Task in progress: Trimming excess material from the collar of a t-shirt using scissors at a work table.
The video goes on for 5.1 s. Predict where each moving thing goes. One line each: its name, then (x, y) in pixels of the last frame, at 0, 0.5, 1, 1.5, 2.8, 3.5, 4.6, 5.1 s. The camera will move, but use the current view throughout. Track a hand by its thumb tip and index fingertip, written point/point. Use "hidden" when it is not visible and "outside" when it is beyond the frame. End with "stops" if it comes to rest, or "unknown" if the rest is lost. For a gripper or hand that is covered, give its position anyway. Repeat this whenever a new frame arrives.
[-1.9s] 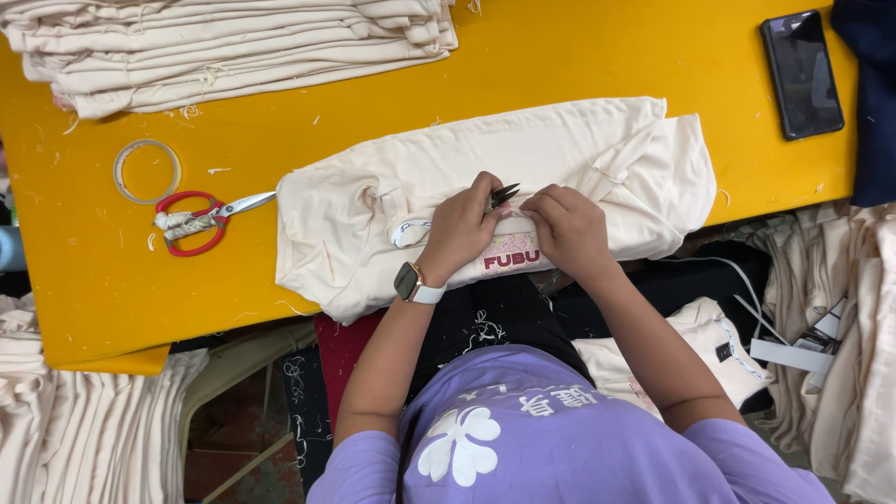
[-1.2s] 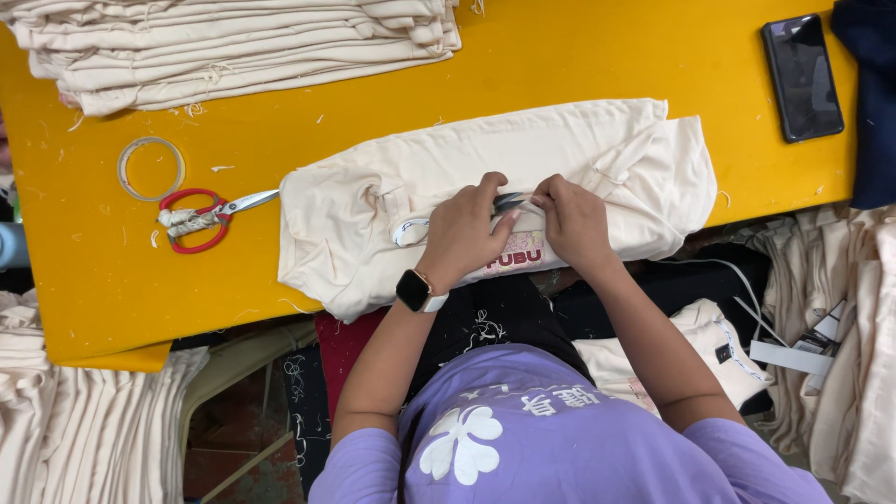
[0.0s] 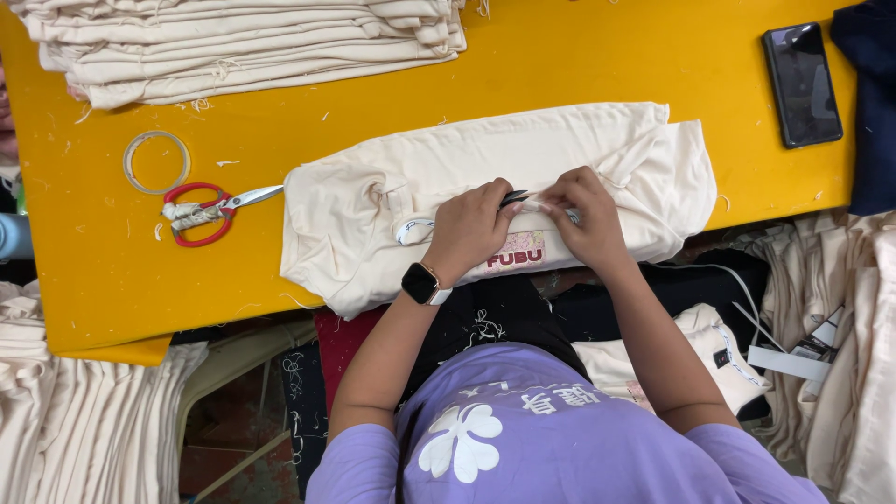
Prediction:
black thread snips: (510, 199) (529, 202) (534, 196) (520, 195) (537, 202) (539, 200) (247, 188) (249, 227)
left hand: (517, 205)/(508, 196) (524, 210)/(518, 197) (530, 199)/(523, 195) (525, 205)/(514, 195) (533, 208)/(526, 197) (531, 204)/(529, 196) (258, 195)/(239, 187) (503, 213)/(508, 193)
right hand: (540, 202)/(547, 199) (547, 189)/(551, 197) (559, 183)/(558, 194) (538, 209)/(543, 206) (538, 212)/(551, 214) (539, 212)/(550, 213) (546, 202)/(552, 192) (553, 216)/(563, 210)

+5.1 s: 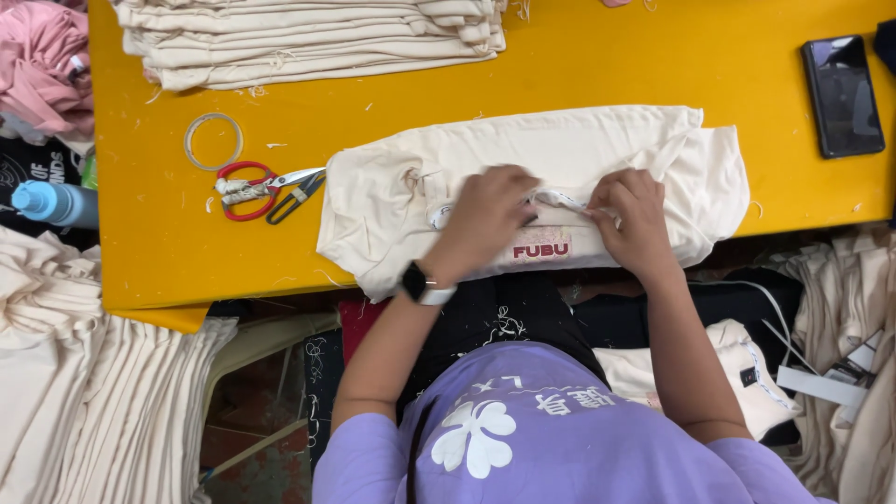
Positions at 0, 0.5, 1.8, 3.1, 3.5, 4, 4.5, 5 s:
left hand: (535, 203)/(541, 184) (561, 200)/(570, 193) (562, 138)/(546, 144) (565, 219)/(565, 214) (564, 228)/(557, 226) (552, 218)/(547, 221) (560, 224)/(556, 229) (569, 233)/(565, 229)
right hand: (584, 212)/(594, 206) (595, 211)/(608, 209) (610, 234)/(582, 221) (576, 226)/(576, 198) (575, 230)/(580, 200) (576, 226)/(587, 202) (569, 232)/(584, 214) (571, 228)/(590, 208)

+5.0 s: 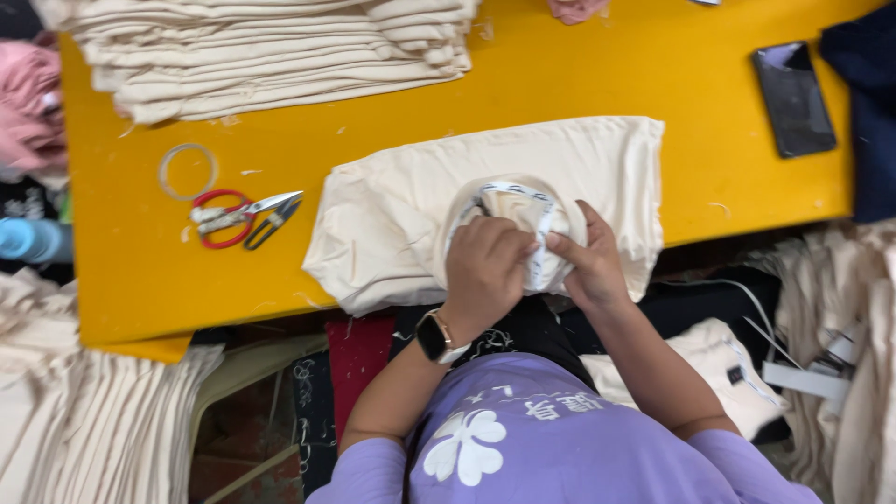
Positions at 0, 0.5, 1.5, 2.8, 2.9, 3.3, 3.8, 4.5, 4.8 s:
black thread snips: (273, 223) (282, 218) (546, 236) (532, 225) (481, 196) (273, 204) (259, 225) stops
left hand: (536, 243)/(533, 240) (290, 228)/(266, 225) (552, 245)/(540, 228) (538, 235)/(525, 215) (485, 209)/(477, 184) (279, 217)/(260, 205) (461, 246)/(455, 238) (459, 257)/(470, 249) (465, 256)/(461, 243)
right hand: (543, 238)/(560, 217) (566, 216)/(571, 188) (559, 233)/(557, 203) (561, 227)/(558, 199) (566, 224)/(562, 196) (566, 215)/(571, 188) (583, 215)/(605, 209) (485, 245)/(480, 255) (484, 253)/(474, 279)

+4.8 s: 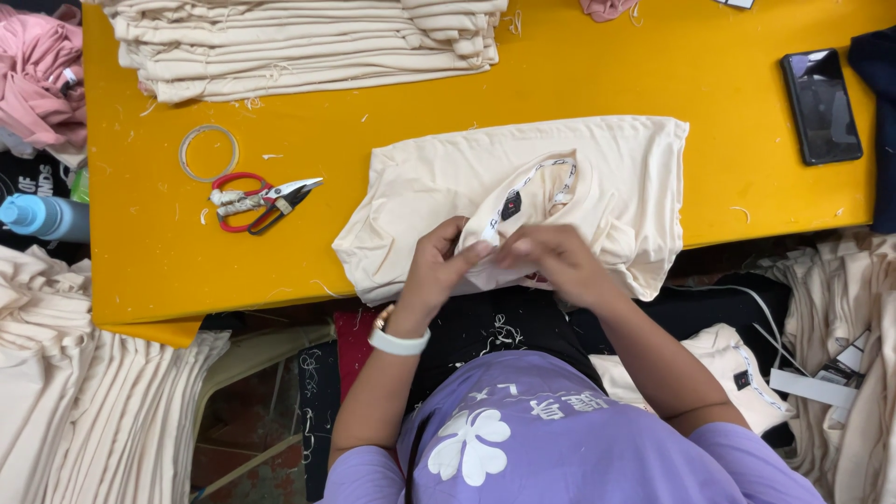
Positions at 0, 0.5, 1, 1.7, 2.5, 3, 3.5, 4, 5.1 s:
cream FUBU t-shirt: (518, 207) (521, 212) (530, 208) (518, 211) (545, 241) (542, 226) (524, 208) (527, 197) (506, 199)
left hand: (493, 245)/(488, 233) (520, 288)/(529, 276) (401, 212)/(405, 206) (439, 236)/(430, 225) (303, 158)/(303, 148) (412, 131)/(420, 112) (342, 46)/(333, 20) (615, 103)/(606, 88) (510, 208)/(507, 177)
right hand: (515, 242)/(502, 269) (494, 233)/(483, 225) (495, 220)/(465, 207) (535, 179)/(546, 153) (680, 313)/(676, 318) (532, 333)/(514, 318) (670, 282)/(643, 269) (743, 116)/(758, 112) (622, 182)/(612, 158)

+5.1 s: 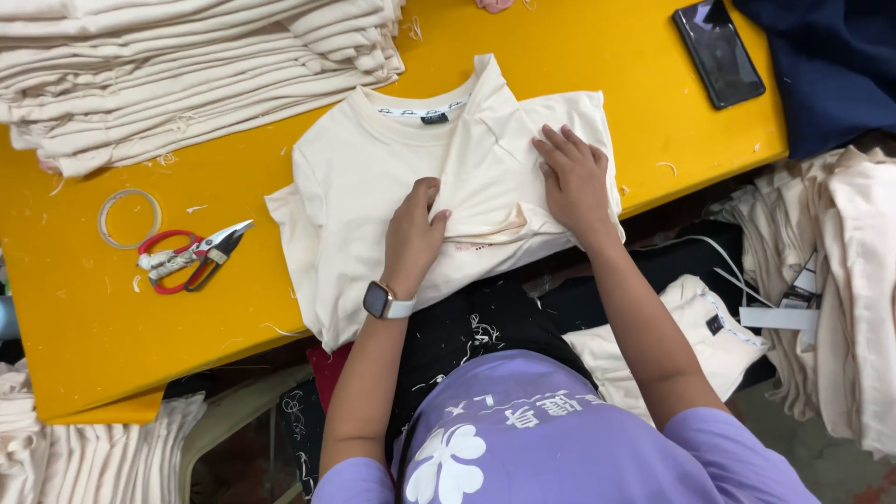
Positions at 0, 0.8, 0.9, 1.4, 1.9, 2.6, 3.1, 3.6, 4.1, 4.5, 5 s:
red-handled scissors: (190, 255) (190, 255) (190, 255) (190, 255) (190, 255) (190, 255) (189, 261) (164, 259) (357, 269) (492, 276) (502, 276)
left hand: (445, 211)/(436, 181) (457, 235)/(458, 215) (463, 236)/(462, 220) (425, 231)/(424, 195) (433, 245)/(416, 202) (458, 264)/(448, 248) (183, 284)/(169, 248) (160, 263)/(135, 273) (374, 292)/(362, 252) (499, 309)/(492, 285) (501, 309)/(497, 291)
right hand: (548, 163)/(534, 142) (578, 231)/(581, 220) (587, 228)/(584, 217) (625, 211)/(607, 203) (633, 207)/(592, 191) (625, 211)/(571, 182) (535, 234)/(548, 153) (496, 238)/(512, 184) (535, 221)/(548, 196) (538, 236)/(555, 197) (533, 241)/(554, 200)

